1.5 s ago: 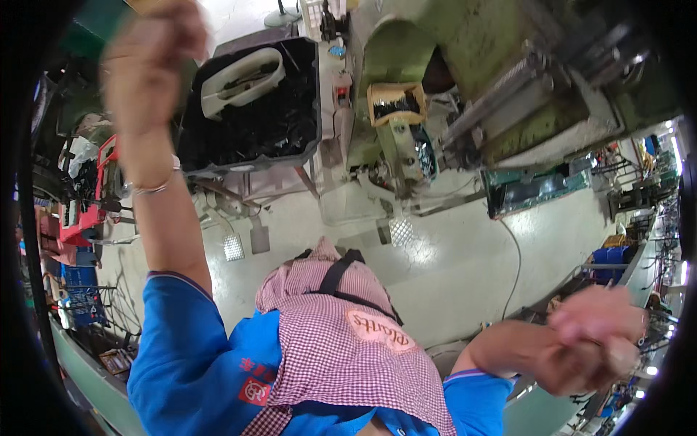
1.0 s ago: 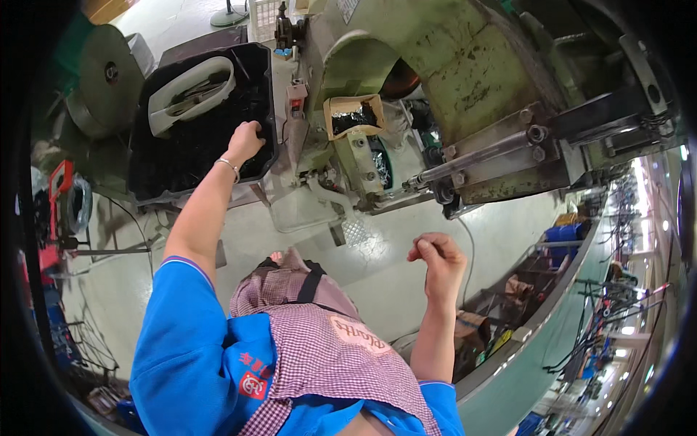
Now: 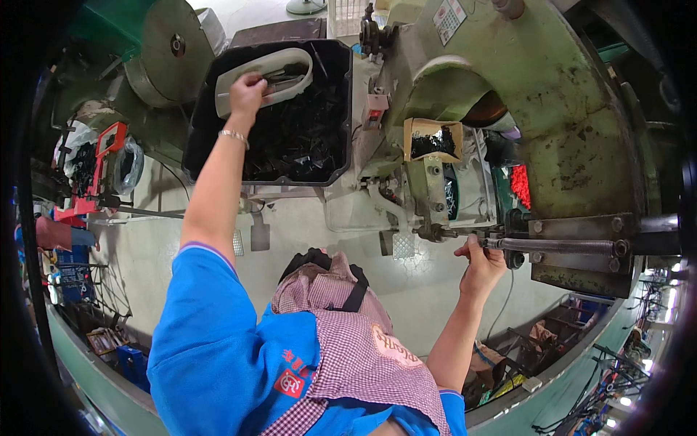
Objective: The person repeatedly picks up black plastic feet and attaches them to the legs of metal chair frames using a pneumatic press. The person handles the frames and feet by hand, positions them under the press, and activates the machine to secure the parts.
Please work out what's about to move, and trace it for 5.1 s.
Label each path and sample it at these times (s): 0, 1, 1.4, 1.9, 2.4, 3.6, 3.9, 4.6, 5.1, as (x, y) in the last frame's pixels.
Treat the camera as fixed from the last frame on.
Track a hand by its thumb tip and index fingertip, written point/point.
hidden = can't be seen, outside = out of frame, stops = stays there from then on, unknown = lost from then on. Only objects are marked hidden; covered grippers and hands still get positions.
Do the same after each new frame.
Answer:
long black plastic strip: (544, 241) (544, 241) (544, 241) (544, 241) (550, 238) (472, 285) (460, 273) (441, 239) (444, 247)
small black plastic foot: hidden (307, 123) (365, 172) (440, 280) hidden (458, 232) (452, 228) hidden hidden
left hand: (265, 80)/(263, 75) (309, 130)/(308, 123) (368, 177)/(372, 174) (439, 283)/(444, 275) (506, 261)/(510, 258) (458, 226)/(458, 221) (451, 222)/(448, 222) (436, 221)/(435, 217) (424, 223)/(424, 219)
right hand: (475, 236)/(476, 237) (467, 239)/(469, 232) (461, 230)/(460, 240) (515, 235)/(512, 220) (531, 240)/(533, 233) (487, 280)/(487, 270) (475, 271)/(474, 258) (455, 235)/(456, 223) (537, 211)/(537, 205)

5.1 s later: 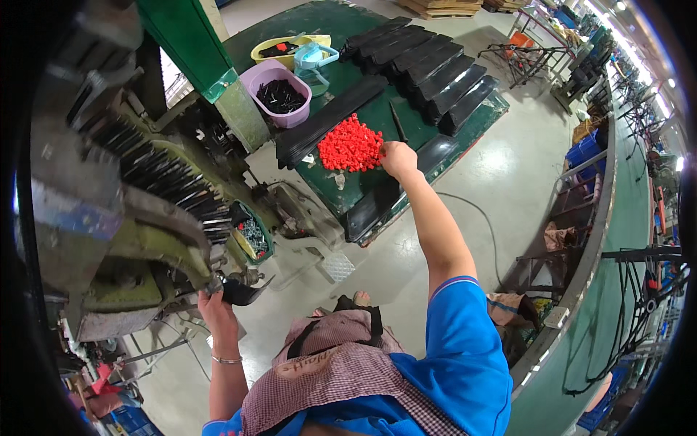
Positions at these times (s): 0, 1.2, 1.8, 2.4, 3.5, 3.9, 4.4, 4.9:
black tubular metal frame: (635, 294) (635, 294) (635, 294) (635, 294) (618, 381) hidden outside outside
left hand: (217, 282)/(215, 279) (256, 307)/(257, 301) (429, 320)/(427, 316) (539, 333)/(539, 331) (663, 268)/(658, 268) unknown
right hand: (386, 157)/(384, 152) (440, 301)/(436, 291) (495, 398)/(495, 395) outside/(489, 435) outside outside (208, 422)/(210, 418) (277, 317)/(288, 313)

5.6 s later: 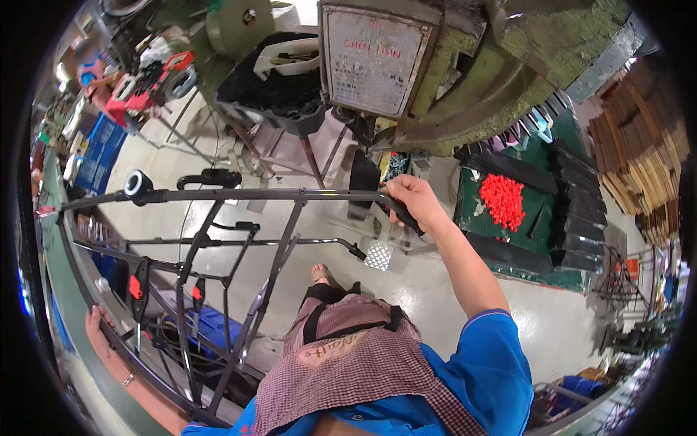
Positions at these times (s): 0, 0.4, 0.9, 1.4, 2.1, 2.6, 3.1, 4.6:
black tubular metal frame: (196, 267) (213, 198) (227, 178) (224, 180) (228, 187) (221, 189) (203, 188) (144, 199)
long black plastic strip: (363, 178) (363, 178) (363, 178) (361, 190) (362, 176) (362, 176) hidden (145, 142)
left hand: (93, 306)/(97, 305) (121, 238)/(123, 237) (136, 200)/(137, 205) (135, 203)/(138, 207) (134, 208)/(137, 215) (132, 209)/(136, 216) (139, 216)/(140, 221) (153, 207)/(151, 205)
right hand: (388, 184)/(388, 195) (415, 163)/(418, 174) (413, 174)/(413, 178) (367, 166)/(380, 154) (409, 187)/(427, 202) (396, 183)/(412, 189) (304, 216)/(305, 214) (148, 169)/(154, 160)

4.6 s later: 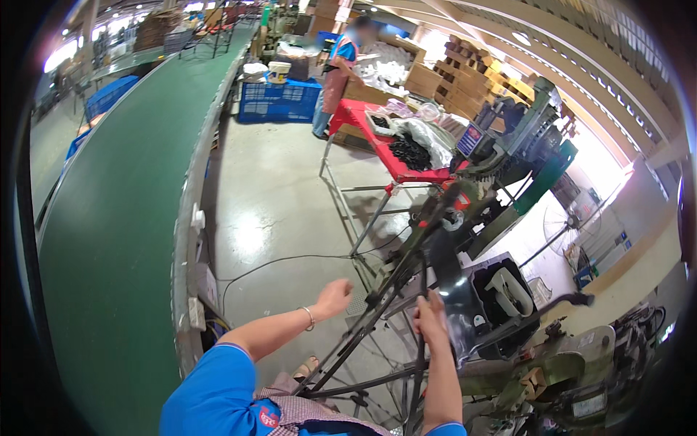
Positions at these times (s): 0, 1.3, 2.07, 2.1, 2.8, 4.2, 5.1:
black tubular metal frame: (397, 327) (395, 273) (423, 344) (421, 344) (418, 308) (435, 241) (399, 303)
long black plastic strip: (452, 289) (423, 185) (426, 201) (426, 202) (419, 224) (429, 196) hidden
left hand: (350, 298)/(348, 292) (413, 198)/(412, 192) (439, 189)/(440, 186) (440, 188)/(441, 186) (437, 179)/(436, 184) (420, 184)/(423, 181) (373, 205)/(379, 201)
right hand: (418, 300)/(422, 292) (413, 350)/(403, 358) (445, 400)/(431, 409) (442, 400)/(429, 409) (435, 345)/(426, 352) (453, 314)/(446, 321) (406, 303)/(396, 317)

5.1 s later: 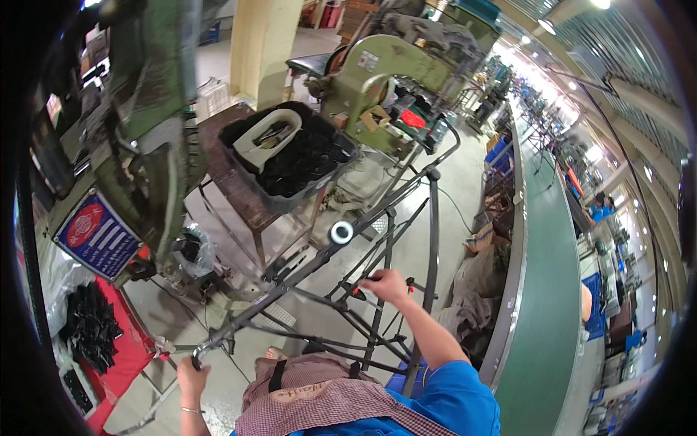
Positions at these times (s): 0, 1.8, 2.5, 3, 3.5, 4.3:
black tubular metal frame: (354, 289) outside outside hidden hidden hidden
right hand: (362, 283)/(373, 286) outside (278, 339)/(274, 331) (207, 228)/(202, 224) (205, 221)/(203, 221) (186, 270)/(194, 277)

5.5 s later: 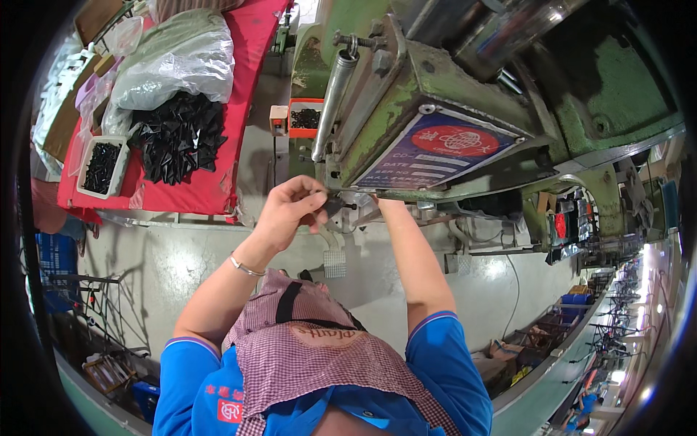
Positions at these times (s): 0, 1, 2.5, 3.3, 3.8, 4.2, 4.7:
long black plastic strip: hidden hidden (590, 259) (586, 264) (606, 271) (579, 280) (580, 279)
small black plastic foot: hidden hidden (525, 216) hidden hidden (558, 275) (564, 252)
flat black plastic piece: (337, 204) (353, 217) hidden hidden hidden hidden hidden
left hand: (322, 196)/(320, 195) (417, 231)/(416, 232) (524, 222)/(526, 219) (558, 266)/(560, 265) (556, 265)/(555, 265) (558, 277)/(559, 274) (564, 249)/(564, 247)
right hand: (359, 150)/(358, 154) (464, 266)/(462, 264) (563, 248)/(564, 251) (561, 258)/(564, 256) (604, 275)/(604, 276) (568, 279)/(569, 275) (563, 276)/(563, 271)

